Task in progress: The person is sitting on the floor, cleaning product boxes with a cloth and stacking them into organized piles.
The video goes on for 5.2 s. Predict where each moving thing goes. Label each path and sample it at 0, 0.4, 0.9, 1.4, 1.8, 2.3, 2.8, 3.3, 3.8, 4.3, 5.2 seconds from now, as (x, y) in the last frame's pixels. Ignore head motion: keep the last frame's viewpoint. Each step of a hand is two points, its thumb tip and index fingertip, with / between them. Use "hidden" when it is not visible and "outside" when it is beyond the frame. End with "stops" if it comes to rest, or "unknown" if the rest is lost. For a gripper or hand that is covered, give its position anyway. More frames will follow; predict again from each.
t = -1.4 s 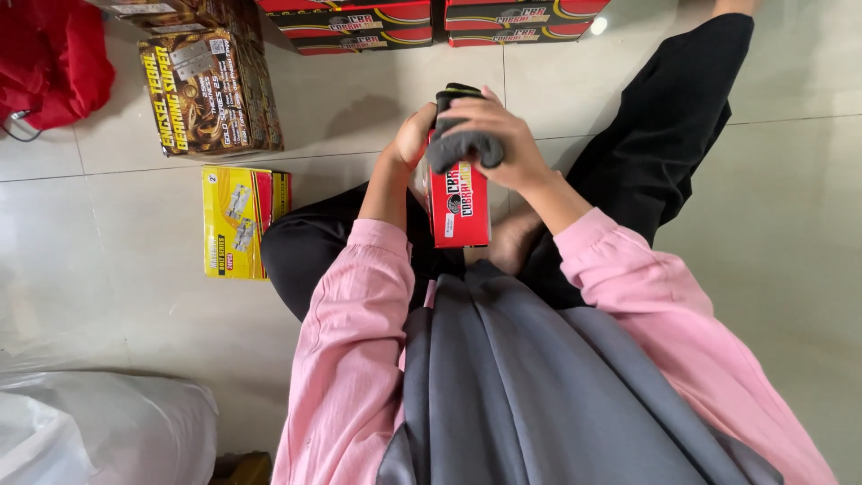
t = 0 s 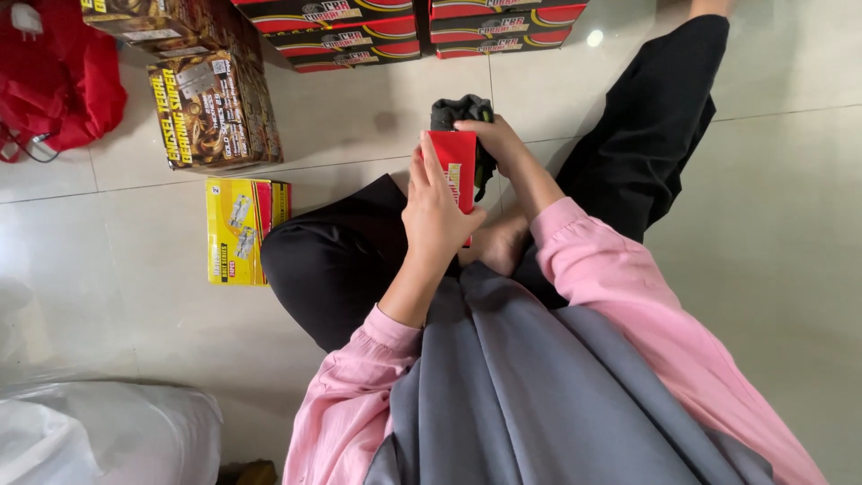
red and black product box: (455, 175) (488, 182) (480, 152) (463, 172) (455, 176) (458, 166) (468, 167) (463, 169) (454, 174) (426, 166) (425, 168)
dark grey cleaning cloth: (467, 117) (519, 130) (445, 180) (498, 130) (503, 135) (553, 133) (403, 214) (461, 165) (517, 128) (514, 134) (537, 125)
left hand: (474, 215)/(422, 138) (475, 229)/(465, 141) (438, 216)/(419, 154) (423, 225)/(409, 179) (416, 225)/(404, 181) (438, 214)/(402, 175) (435, 213)/(402, 176) (432, 217)/(405, 180) (431, 214)/(405, 176) (399, 207)/(364, 168) (471, 182)/(455, 131)
right hand: (448, 122)/(463, 122) (506, 123)/(517, 124) (433, 196)/(424, 166) (484, 139)/(487, 119) (512, 163)/(498, 109) (531, 158)/(544, 141) (408, 235)/(394, 193) (458, 187)/(460, 148) (516, 121)/(523, 118) (474, 180)/(492, 144) (504, 132)/(521, 134)

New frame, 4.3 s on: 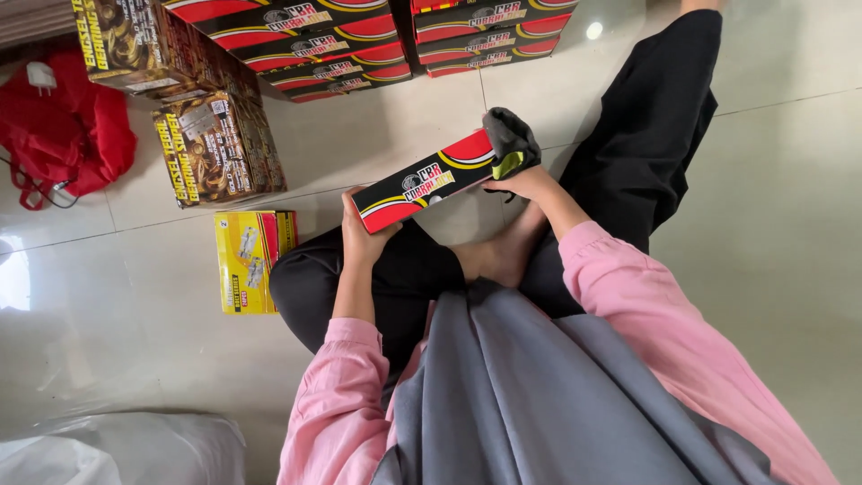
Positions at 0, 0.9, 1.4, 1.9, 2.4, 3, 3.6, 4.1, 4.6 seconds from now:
red and black product box: (424, 182) (423, 184) (419, 190) (442, 207) (482, 185) (475, 194) (468, 195) (432, 158) (441, 161)
dark grey cleaning cloth: (510, 143) (532, 133) (507, 140) (529, 139) (548, 111) (519, 137) (508, 142) (492, 147) (489, 140)
left hand: (400, 224)/(363, 189) (470, 194)/(450, 146) (462, 203)/(448, 153) (463, 234)/(460, 182) (479, 214)/(433, 185) (470, 227)/(425, 198) (469, 221)/(420, 198) (440, 180)/(378, 171) (447, 207)/(388, 183)
right hand: (473, 191)/(489, 153) (499, 144)/(517, 142) (493, 144)/(506, 159) (496, 142)/(506, 153) (544, 110)/(526, 113) (514, 155)/(511, 158) (494, 134)/(508, 143) (462, 163)/(485, 141) (471, 145)/(493, 113)

